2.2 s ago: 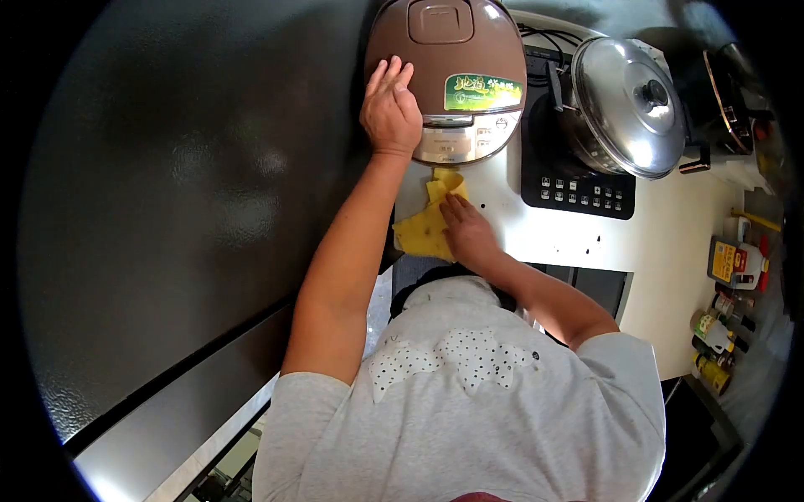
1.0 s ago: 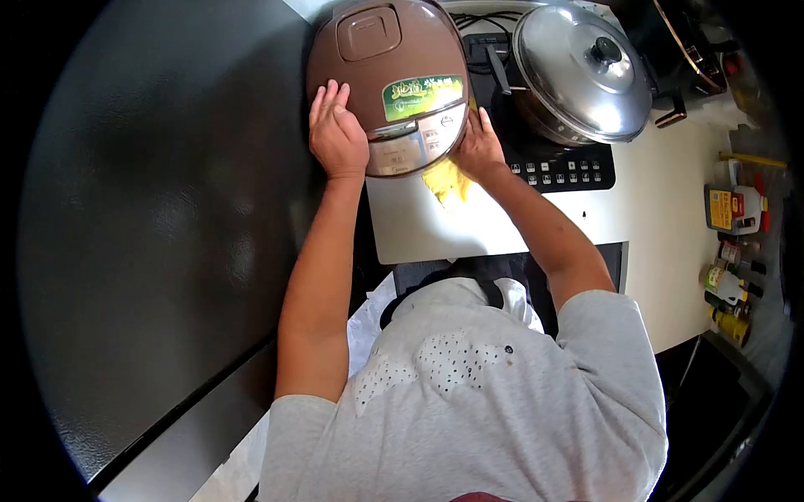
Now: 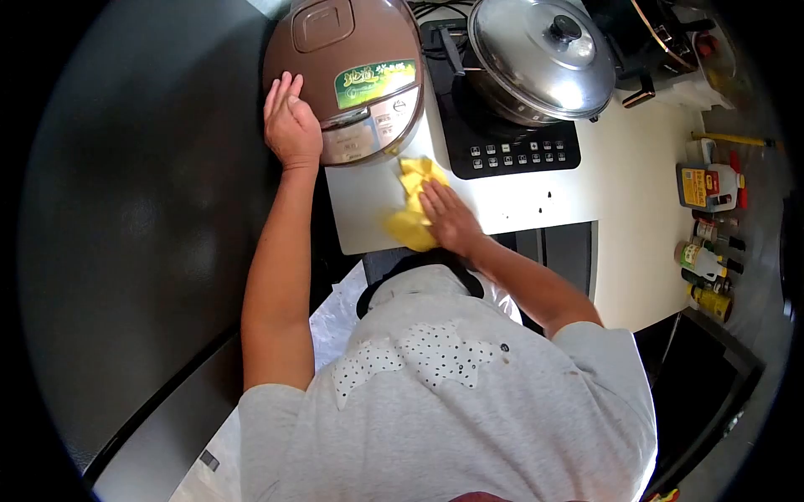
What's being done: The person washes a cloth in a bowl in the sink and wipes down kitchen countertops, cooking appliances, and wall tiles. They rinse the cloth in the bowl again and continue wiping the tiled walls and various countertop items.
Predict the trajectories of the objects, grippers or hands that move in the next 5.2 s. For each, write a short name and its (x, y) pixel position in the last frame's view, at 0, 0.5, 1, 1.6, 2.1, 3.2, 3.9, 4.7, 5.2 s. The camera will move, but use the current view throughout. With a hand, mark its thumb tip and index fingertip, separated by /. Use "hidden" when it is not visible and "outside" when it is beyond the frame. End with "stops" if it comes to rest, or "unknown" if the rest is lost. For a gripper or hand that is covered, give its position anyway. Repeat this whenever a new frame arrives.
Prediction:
yellow cloth: (416, 203) (472, 207) (526, 195) (500, 217) (555, 200) (583, 201) (543, 208) (525, 198) (541, 185)
right hand: (427, 222)/(425, 189) (473, 214)/(493, 184) (527, 200)/(546, 175) (511, 212)/(518, 208) (563, 198)/(576, 180) (577, 204)/(589, 193) (552, 208)/(554, 202) (511, 211)/(532, 191) (525, 191)/(550, 177)

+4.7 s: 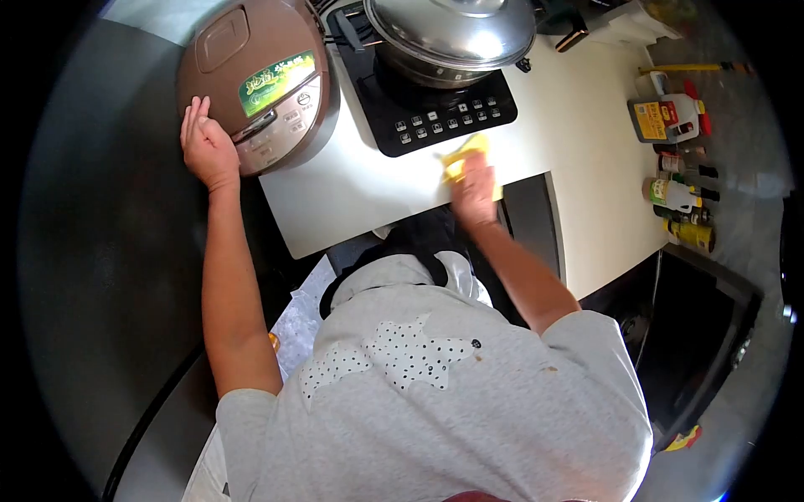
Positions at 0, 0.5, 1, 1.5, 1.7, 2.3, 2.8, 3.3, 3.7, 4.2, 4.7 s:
yellow cloth: (466, 162) (479, 146) (382, 162) (468, 97) (467, 100) (483, 107) (479, 38) (416, 6) outside (456, 23) outside
steel steamer pot with lid: (448, 29) (448, 29) (448, 29) (448, 29) (448, 29) (433, 25) (423, 111) (408, 126) (415, 102) (414, 111) (419, 120)
black induction cooktop: (427, 95) (427, 95) (427, 95) (427, 95) (427, 95) (427, 95) (427, 95) (427, 95) (432, 35) (418, 43) (418, 54)
left hand: (202, 117)/(207, 94) (201, 116)/(205, 95) (203, 115)/(206, 94) (198, 111)/(204, 94) (264, 87)/(267, 72) (365, 40)/(375, 40) (365, 157)/(372, 139) (374, 188)/(375, 166) (378, 156)/(381, 134) (375, 162)/(381, 144) (373, 160)/(380, 142)
right hand: (454, 178)/(471, 154) (463, 156)/(487, 136) (398, 155)/(389, 127) (471, 109)/(471, 88) (481, 119)/(476, 97) (500, 114)/(487, 96) (482, 42)/(476, 22) (421, 21)/(416, 4) outside (459, 28)/(454, 18) outside

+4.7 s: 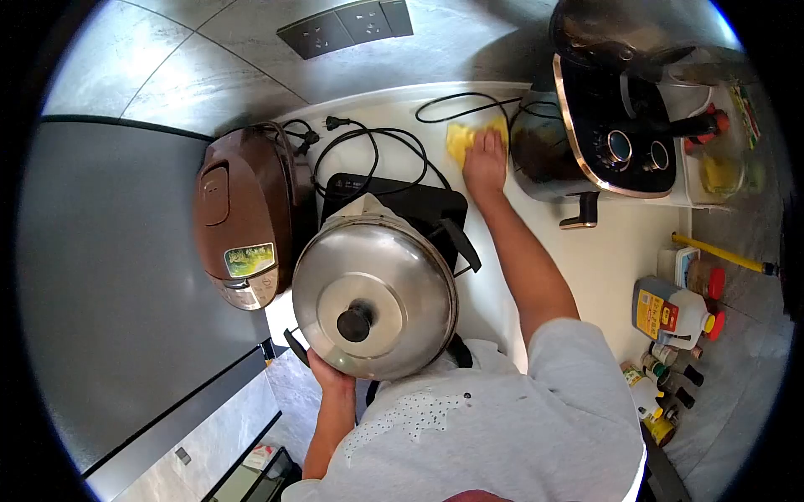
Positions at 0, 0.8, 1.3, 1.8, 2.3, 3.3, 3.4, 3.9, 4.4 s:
yellow cloth: (469, 138) (492, 111) (433, 127) (377, 125) (463, 121) (508, 208) (508, 206) (495, 232) (480, 310)
steel steamer pot with lid: (374, 295) (376, 294) (381, 295) (383, 297) (378, 295) (396, 253) (395, 245) (395, 212) (392, 215)
left hand: (313, 336)/(326, 319) (312, 333)/(325, 316) (332, 344)/(338, 336) (341, 317)/(350, 312) (349, 308)/(359, 304) (378, 308)/(389, 299) (380, 301)/(390, 295) (375, 282)/(392, 285) (317, 349)/(330, 348)
right hand: (466, 146)/(480, 128) (470, 98)/(487, 97) (432, 139)/(436, 116) (377, 133)/(366, 121) (459, 127)/(470, 107) (505, 240)/(502, 215) (500, 237)/(501, 212) (483, 256)/(493, 229) (476, 325)/(487, 302)

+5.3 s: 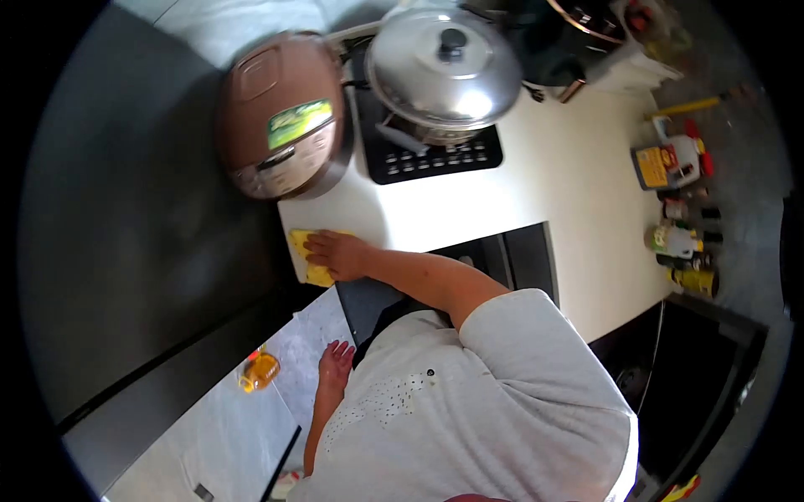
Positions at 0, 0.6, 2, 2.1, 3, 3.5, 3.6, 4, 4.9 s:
yellow cloth: (314, 255) (580, 188) (642, 256) (640, 247) (666, 280) (640, 275) (606, 266) (600, 337) (561, 435)
small clear bottle with yellow cap: (673, 241) (673, 241) (672, 243) (671, 235) (674, 212) stops
left hand: (328, 340)/(337, 337) (384, 281)/(389, 284) (474, 261)/(471, 264) (484, 265)/(482, 267) (478, 274)/(472, 277) (456, 276)/(451, 276) (445, 283)/(440, 282) (384, 290)/(382, 292) (412, 350)/(409, 348)
right hand: (328, 271)/(309, 254) (575, 196)/(587, 179) (636, 259)/(650, 258) (637, 251)/(651, 251) (665, 281)/(672, 284) (631, 277)/(642, 273) (596, 275)/(609, 264) (592, 346)/(603, 337) (553, 440)/(565, 437)

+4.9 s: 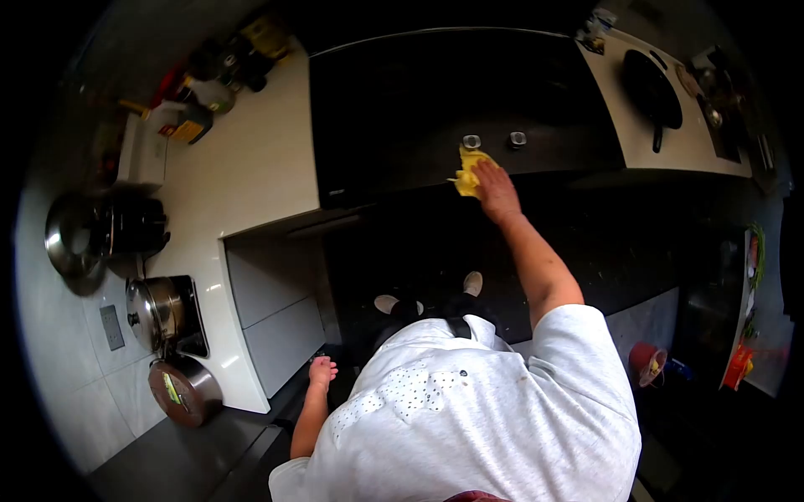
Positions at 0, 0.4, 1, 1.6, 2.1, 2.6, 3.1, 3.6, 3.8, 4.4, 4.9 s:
yellow cloth: (471, 172) (583, 154) (613, 144) (694, 209) (720, 213) (743, 208) (749, 191) (748, 162) (739, 153) (712, 134) (704, 139)
left hand: (326, 352)/(329, 353) (421, 290)/(422, 290) (535, 181)/(535, 182) (697, 167)/(695, 171) (721, 208)/(724, 203) (751, 205)/(752, 205) (747, 187)/(745, 188) (745, 153)/(744, 154) (732, 141)/(731, 143) (717, 143)/(713, 136) (706, 147)/(701, 140)
right hand: (480, 184)/(475, 164) (583, 163)/(584, 153) (613, 154)/(619, 143) (702, 216)/(697, 202) (719, 215)/(717, 206) (736, 215)/(735, 212) (750, 189)/(748, 185) (753, 168)/(750, 163) (744, 157)/(744, 151) (714, 138)/(710, 130) (708, 143)/(704, 131)

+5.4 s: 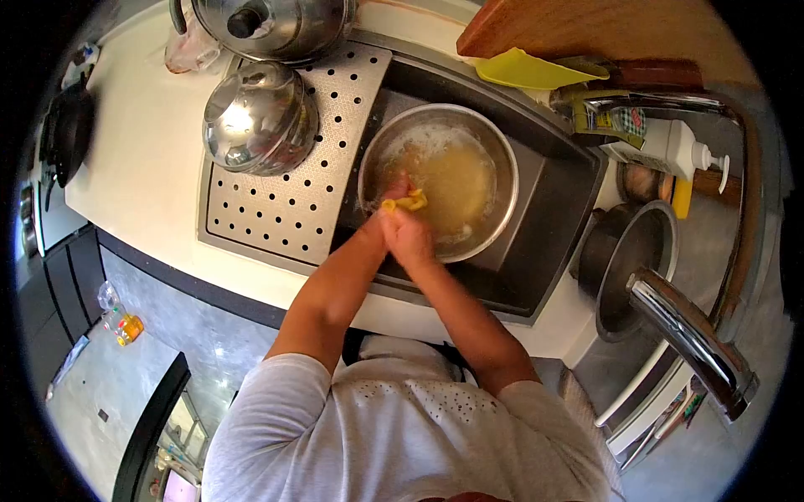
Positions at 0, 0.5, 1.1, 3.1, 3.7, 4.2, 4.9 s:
yellow cloth: (404, 202) (437, 175) (400, 209) (426, 173) (423, 213) (419, 171) (413, 229)
left hand: (406, 170)/(417, 176) (420, 182)/(409, 160) (390, 166)/(417, 180) (417, 180)/(421, 174) (439, 192)/(445, 191) (427, 191)/(404, 174) (419, 184)/(439, 195)
right hand: (375, 214)/(386, 208) (468, 175)/(474, 169) (390, 228)/(395, 221) (443, 196)/(450, 188) (430, 179)/(431, 189) (440, 211)/(435, 193) (401, 187)/(407, 195)

